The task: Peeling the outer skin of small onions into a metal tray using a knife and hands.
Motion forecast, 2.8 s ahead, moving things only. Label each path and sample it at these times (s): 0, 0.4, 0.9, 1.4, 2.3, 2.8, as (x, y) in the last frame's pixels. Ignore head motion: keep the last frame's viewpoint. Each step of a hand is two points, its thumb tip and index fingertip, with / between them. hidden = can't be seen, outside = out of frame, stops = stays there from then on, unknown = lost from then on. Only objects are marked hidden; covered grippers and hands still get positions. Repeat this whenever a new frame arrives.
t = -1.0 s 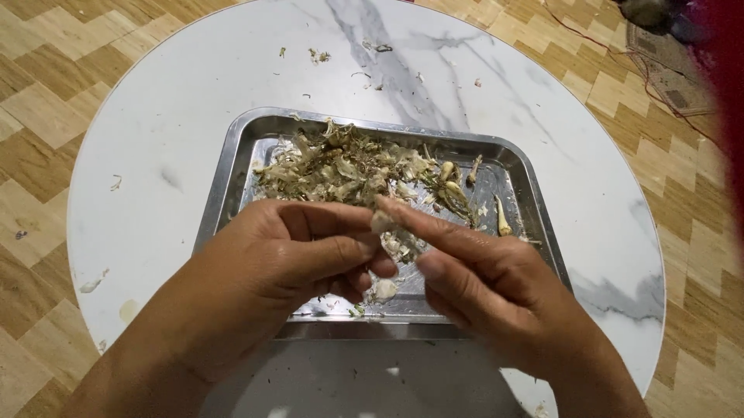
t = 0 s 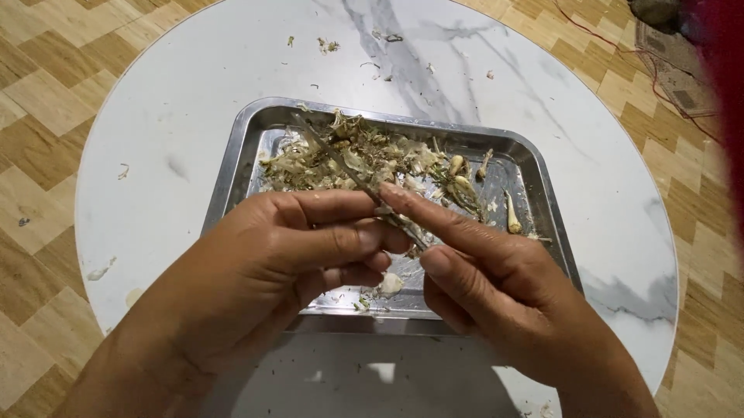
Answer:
knife with yellow handle: (407, 231) (436, 213) (416, 207) (418, 189) (412, 186) (422, 185)
small pale onion: (382, 215) (405, 199) (389, 176) (365, 143) (369, 175) (362, 174)
left hand: (380, 243)/(413, 222) (398, 202)/(411, 201) (378, 207)/(392, 193) (366, 154)/(357, 171) (363, 190)/(380, 184) (357, 184)/(352, 209)
right hand: (432, 258)/(389, 188) (447, 232)/(406, 182) (435, 231)/(398, 166) (433, 217)/(417, 132) (428, 214)/(399, 154) (429, 213)/(402, 155)

